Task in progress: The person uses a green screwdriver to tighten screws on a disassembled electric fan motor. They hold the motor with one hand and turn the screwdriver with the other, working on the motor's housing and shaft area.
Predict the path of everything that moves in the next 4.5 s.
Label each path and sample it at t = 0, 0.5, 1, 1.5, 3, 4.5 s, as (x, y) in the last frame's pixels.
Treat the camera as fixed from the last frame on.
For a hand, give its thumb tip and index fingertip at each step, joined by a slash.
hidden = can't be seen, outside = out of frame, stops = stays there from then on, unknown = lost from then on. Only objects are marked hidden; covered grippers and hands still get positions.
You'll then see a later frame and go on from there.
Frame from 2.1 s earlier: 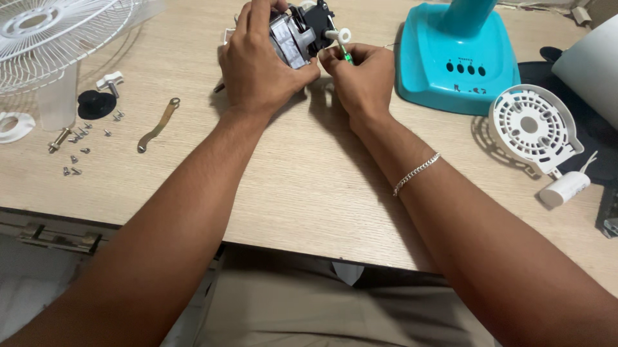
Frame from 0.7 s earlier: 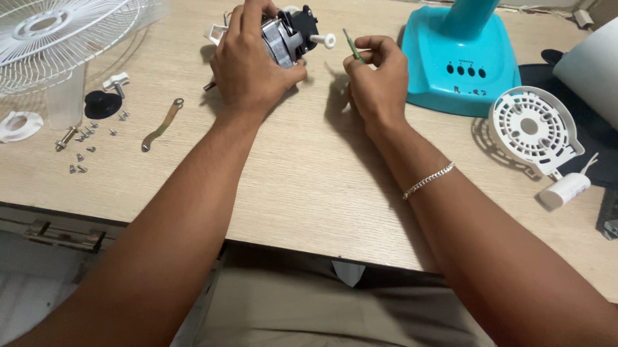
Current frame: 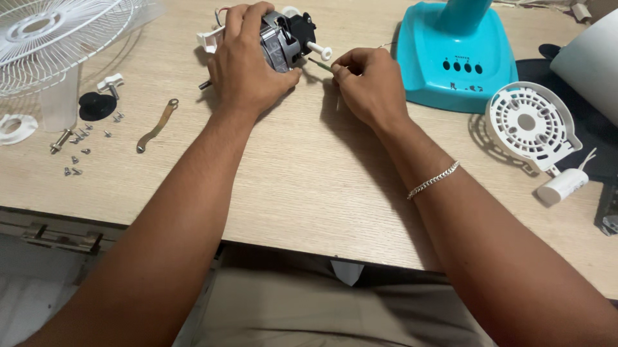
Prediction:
right hand: (335, 66)/(337, 67) (328, 70)/(336, 67) (327, 54)/(330, 59) (326, 55)/(331, 61) (324, 72)/(338, 56) (319, 60)/(338, 58)

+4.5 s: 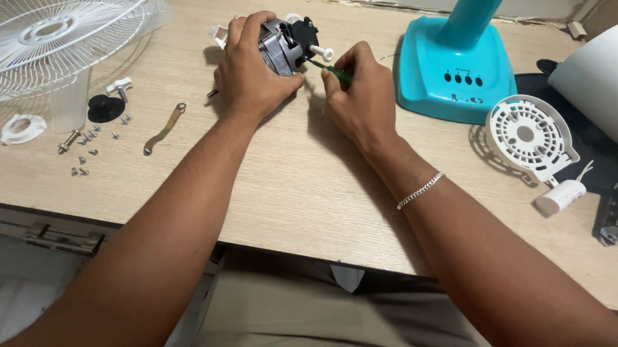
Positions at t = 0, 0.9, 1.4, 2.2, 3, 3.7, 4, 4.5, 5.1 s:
right hand: (323, 69)/(341, 67) (328, 61)/(343, 73) (326, 61)/(342, 72) (322, 80)/(348, 66) (321, 63)/(340, 69) (326, 57)/(343, 72) (322, 65)/(346, 60) (326, 73)/(349, 61) (323, 67)/(346, 64)

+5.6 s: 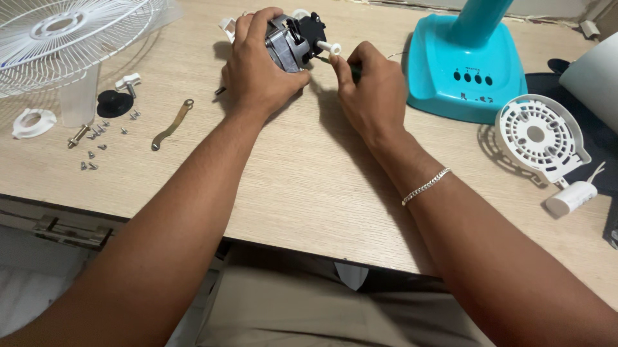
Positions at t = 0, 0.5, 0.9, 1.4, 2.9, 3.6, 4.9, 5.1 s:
right hand: (332, 55)/(350, 66) (334, 56)/(352, 68) (332, 66)/(357, 61) (332, 74)/(356, 61) (330, 57)/(350, 72) (330, 56)/(346, 77) (337, 61)/(352, 64) (337, 63)/(352, 66)

